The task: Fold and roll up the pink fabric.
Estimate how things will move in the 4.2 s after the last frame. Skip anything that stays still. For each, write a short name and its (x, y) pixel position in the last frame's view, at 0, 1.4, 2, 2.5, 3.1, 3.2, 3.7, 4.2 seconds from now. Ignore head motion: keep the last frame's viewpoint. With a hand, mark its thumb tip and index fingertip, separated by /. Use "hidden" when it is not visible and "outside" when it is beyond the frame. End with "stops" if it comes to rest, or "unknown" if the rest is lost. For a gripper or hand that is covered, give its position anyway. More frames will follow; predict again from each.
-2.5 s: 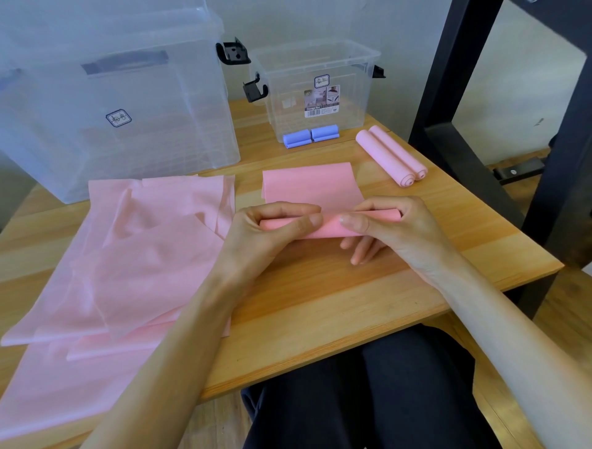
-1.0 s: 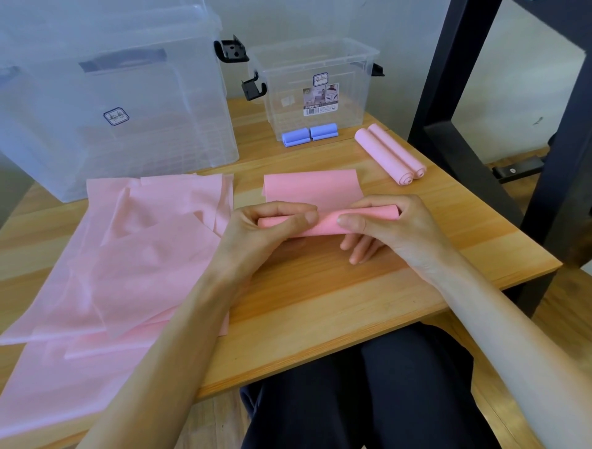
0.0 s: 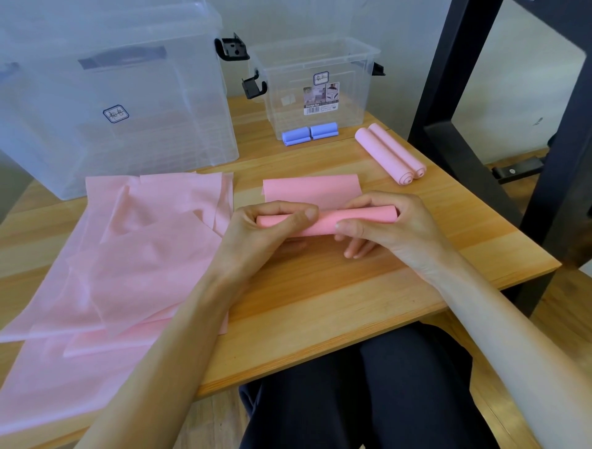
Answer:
right hand: (339, 224)/(336, 214) (337, 229)/(334, 207) (340, 224)/(336, 212) (339, 225)/(335, 211) (340, 222)/(335, 215) (341, 219)/(335, 215) (342, 219)/(336, 213) (346, 215)/(335, 211)

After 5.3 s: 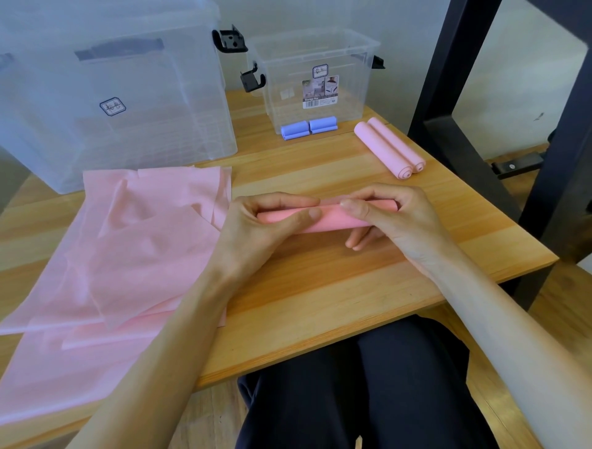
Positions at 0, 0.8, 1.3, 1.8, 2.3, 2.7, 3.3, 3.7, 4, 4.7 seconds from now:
pink fabric strip: (328, 217) (323, 216) (322, 214) (319, 215) (317, 209) (316, 207) (360, 167) (371, 150) (371, 153) (368, 155)
left hand: (316, 211)/(316, 202) (311, 206)/(312, 204) (309, 207)/(310, 205) (305, 202)/(305, 203) (299, 200)/(299, 195) (287, 195)/(281, 173) (341, 145)/(337, 145) (360, 132)/(351, 132) (361, 132)/(355, 133) (359, 134)/(347, 126)
right hand: (344, 207)/(337, 204) (339, 222)/(336, 203) (339, 221)/(336, 203) (340, 218)/(334, 202) (341, 213)/(339, 194) (343, 217)/(343, 200) (388, 209)/(384, 173) (386, 181)/(384, 155) (385, 185)/(390, 164) (381, 188)/(381, 163)

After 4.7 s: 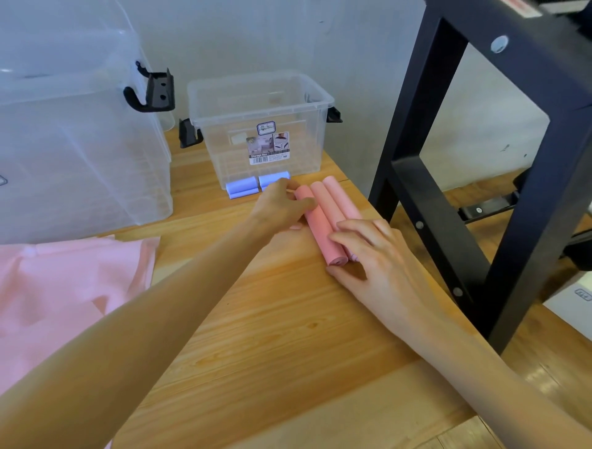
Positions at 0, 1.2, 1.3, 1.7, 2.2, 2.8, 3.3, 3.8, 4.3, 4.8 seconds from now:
pink fabric strip: (51, 310) (51, 310) (51, 310) (51, 310) (51, 310) (20, 390) outside outside (56, 445) outside
left hand: (312, 198)/(301, 184) (253, 216)/(252, 207) (234, 218)/(235, 211) (128, 235)/(137, 225) outside outside outside outside outside outside
right hand: (332, 270)/(332, 240) (283, 282)/(284, 267) (265, 288)/(267, 273) (161, 332)/(168, 325) (106, 392)/(106, 387) (107, 386)/(109, 392) outside outside (56, 418)/(72, 422) (67, 433)/outside

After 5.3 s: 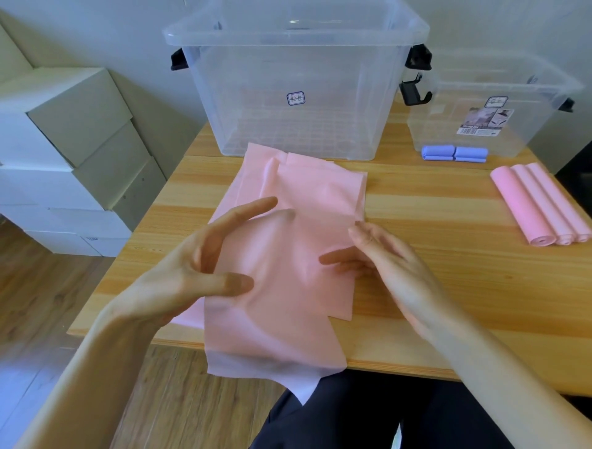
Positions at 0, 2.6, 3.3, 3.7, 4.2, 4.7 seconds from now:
pink fabric strip: (282, 282) (331, 317) (313, 293) (309, 283) (309, 285) (315, 301)
left hand: (252, 288)/(279, 205) (264, 309)/(255, 290) (268, 239)/(270, 247) (269, 227)/(272, 225) (259, 228)/(257, 199) (260, 274)/(263, 266)
right hand: (351, 229)/(338, 232) (456, 303)/(443, 302) (354, 243)/(354, 249) (358, 230)/(354, 231) (372, 230)/(367, 217) (393, 278)/(395, 273)

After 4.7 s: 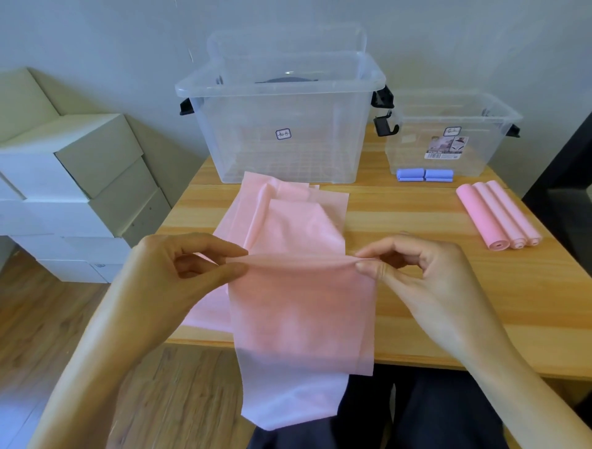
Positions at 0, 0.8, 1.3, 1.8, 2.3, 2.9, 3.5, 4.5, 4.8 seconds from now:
pink fabric strip: (301, 301) (296, 315) (293, 298) (291, 293) (294, 292) (296, 296) (329, 358) (312, 308) (310, 307)
left hand: (247, 267)/(249, 260) (248, 272)/(257, 278) (262, 240)/(263, 241) (263, 233)/(264, 235) (262, 234)/(262, 218) (256, 275)/(245, 262) (255, 341)/(248, 318) (277, 241)/(274, 240) (277, 245)/(276, 230)
right hand: (354, 268)/(353, 263) (358, 284)/(356, 283) (336, 248)/(336, 248) (331, 240)/(331, 242) (338, 241)/(339, 226) (358, 268)/(360, 269) (412, 332)/(425, 326) (341, 239)/(341, 233) (344, 239)/(345, 239)

